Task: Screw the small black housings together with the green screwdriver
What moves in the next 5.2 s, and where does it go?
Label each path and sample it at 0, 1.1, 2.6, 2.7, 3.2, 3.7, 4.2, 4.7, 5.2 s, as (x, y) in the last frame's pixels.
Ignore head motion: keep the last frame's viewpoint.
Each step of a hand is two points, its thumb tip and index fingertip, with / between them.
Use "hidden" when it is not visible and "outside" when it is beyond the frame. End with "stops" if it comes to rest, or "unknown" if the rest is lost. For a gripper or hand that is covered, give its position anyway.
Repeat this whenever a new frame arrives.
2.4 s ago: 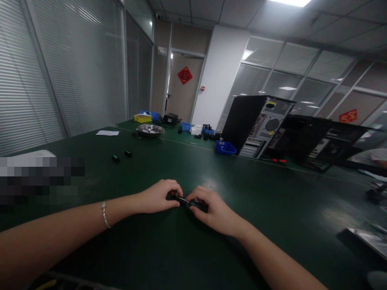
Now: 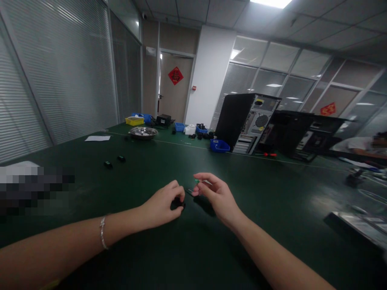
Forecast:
green-handled screwdriver: (200, 198) (200, 198) (200, 198) (200, 198) (200, 198) (200, 198) (206, 198) (210, 184) (207, 198)
small black housing: (178, 203) (176, 204) (149, 160) (144, 154) (133, 147) (132, 153) stops
small black housing: (108, 164) (108, 164) (108, 164) (108, 164) (108, 162) (108, 160) (142, 172) (180, 204) (177, 202)
tiny green circuit board: (197, 182) (182, 202) hidden hidden hidden hidden hidden hidden hidden
left hand: (183, 209)/(183, 205) (184, 214)/(182, 198) (156, 165)/(155, 162) (150, 159)/(148, 156) (140, 153)/(135, 149) (119, 165)/(112, 158) (146, 182)/(151, 171) (175, 212)/(187, 194) (179, 206)/(183, 202)
right hand: (198, 184)/(195, 178) (181, 207)/(181, 199) (213, 178)/(212, 183) (209, 182)/(209, 186) (211, 181)/(210, 186) (226, 166)/(236, 180) (196, 202)/(198, 193) (204, 185)/(198, 182) (198, 201)/(188, 193)

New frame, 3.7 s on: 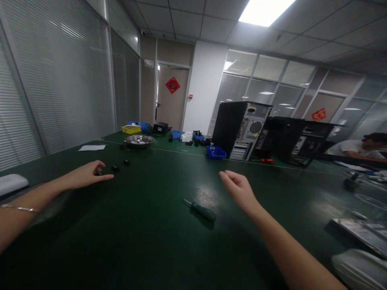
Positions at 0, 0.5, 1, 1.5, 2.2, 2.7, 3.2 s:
green-handled screwdriver: (201, 210) (200, 209) (203, 194) (201, 208) (195, 218) (190, 218) (189, 219)
small black housing: (100, 171) (133, 183) (171, 216) (169, 214) (166, 215) (165, 213) (164, 211)
tiny green circuit board: hidden hidden (175, 214) (171, 212) (170, 214) (169, 210) (168, 209)
left hand: (112, 175)/(105, 168) (138, 193)/(144, 180) (168, 225)/(180, 205) (173, 219)/(178, 213) (175, 221)/(176, 215) (175, 217)/(174, 213) (173, 216)/(174, 211)
right hand: (221, 174)/(231, 188) (190, 213)/(193, 203) (199, 194)/(193, 191) (192, 212)/(182, 204) (188, 221)/(177, 215) (188, 220)/(174, 211) (185, 220)/(171, 208)

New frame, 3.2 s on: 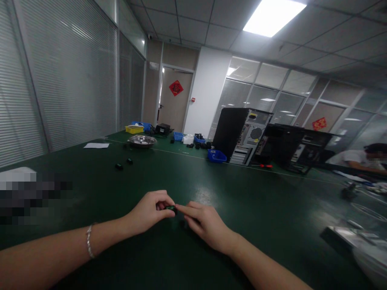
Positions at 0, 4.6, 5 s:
green-handled screwdriver: (191, 217) (198, 202) (195, 205)
right hand: (186, 219)/(173, 207) (192, 204)/(186, 196) (190, 209)/(182, 200)

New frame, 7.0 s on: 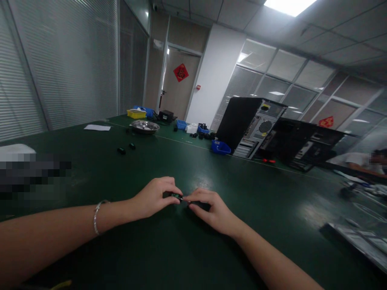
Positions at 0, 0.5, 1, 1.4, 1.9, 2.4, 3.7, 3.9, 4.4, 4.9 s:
green-handled screwdriver: (200, 205) (207, 195) (210, 194) (215, 195) (210, 206) (205, 206) (209, 206) (211, 207) (210, 207) (213, 198)
tiny green circuit board: (176, 195) (175, 193) (176, 199) (178, 198) (176, 197) (177, 198) (178, 196) (176, 196) (177, 210) (179, 227)
left hand: (179, 201)/(184, 197) (180, 200)/(183, 195) (174, 193)/(183, 195) (172, 203)/(184, 201) (177, 202)/(180, 201) (177, 203)/(182, 200) (180, 200)/(182, 199) (178, 200)/(181, 199) (178, 206)/(182, 203) (177, 206)/(184, 201)
right hand: (192, 208)/(182, 200) (202, 194)/(194, 188) (198, 193)/(193, 188) (199, 195)/(192, 190) (194, 205)/(183, 198) (193, 205)/(183, 199) (191, 203)/(181, 196) (192, 204)/(181, 198) (191, 204)/(181, 197) (198, 196)/(191, 190)

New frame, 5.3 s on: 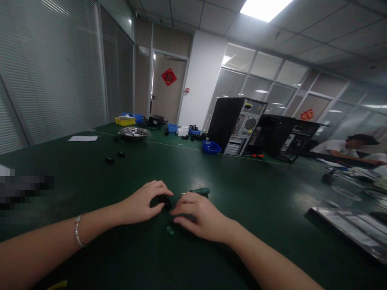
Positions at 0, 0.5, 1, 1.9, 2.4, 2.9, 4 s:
small black housing: (162, 202) (163, 203) (164, 205) (166, 209) (166, 206) (165, 206) (169, 208)
tiny green circuit board: (170, 230) (175, 215) (179, 201) (182, 192) (175, 202) (172, 204) hidden
left hand: (163, 205)/(175, 198) (167, 209)/(175, 202) (168, 212)/(176, 204) (173, 215)/(178, 211) (173, 218)/(177, 199) (172, 218)/(177, 198) (164, 158)/(162, 156)
right hand: (177, 222)/(169, 216) (179, 214)/(171, 212) (180, 202)/(179, 200) (183, 199)/(184, 189) (174, 211)/(174, 199) (173, 213)/(171, 201) (177, 214)/(166, 215)

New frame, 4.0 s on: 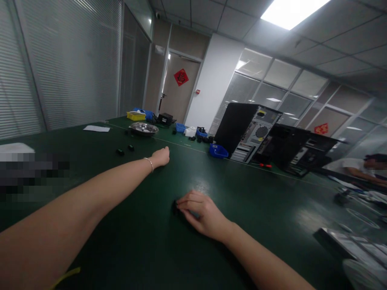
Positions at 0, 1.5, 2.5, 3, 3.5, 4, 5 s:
green-handled screwdriver: hidden (214, 183) (210, 183) (209, 188) (203, 190) (199, 201) (192, 210)
small black housing: (176, 206) (172, 207) (172, 207) (175, 198) (174, 198) (172, 199) (170, 197)
left hand: (172, 156)/(170, 153) (175, 211)/(181, 209) (177, 217)/(176, 211) (173, 206)/(181, 195) (176, 206)/(181, 198) (176, 207)/(179, 202) (175, 206)/(178, 201)
right hand: (183, 213)/(173, 213) (201, 183)/(204, 190) (202, 183)/(200, 191) (197, 189)/(195, 187) (194, 192)/(190, 188) (192, 202)/(185, 193) (187, 208)/(177, 202)

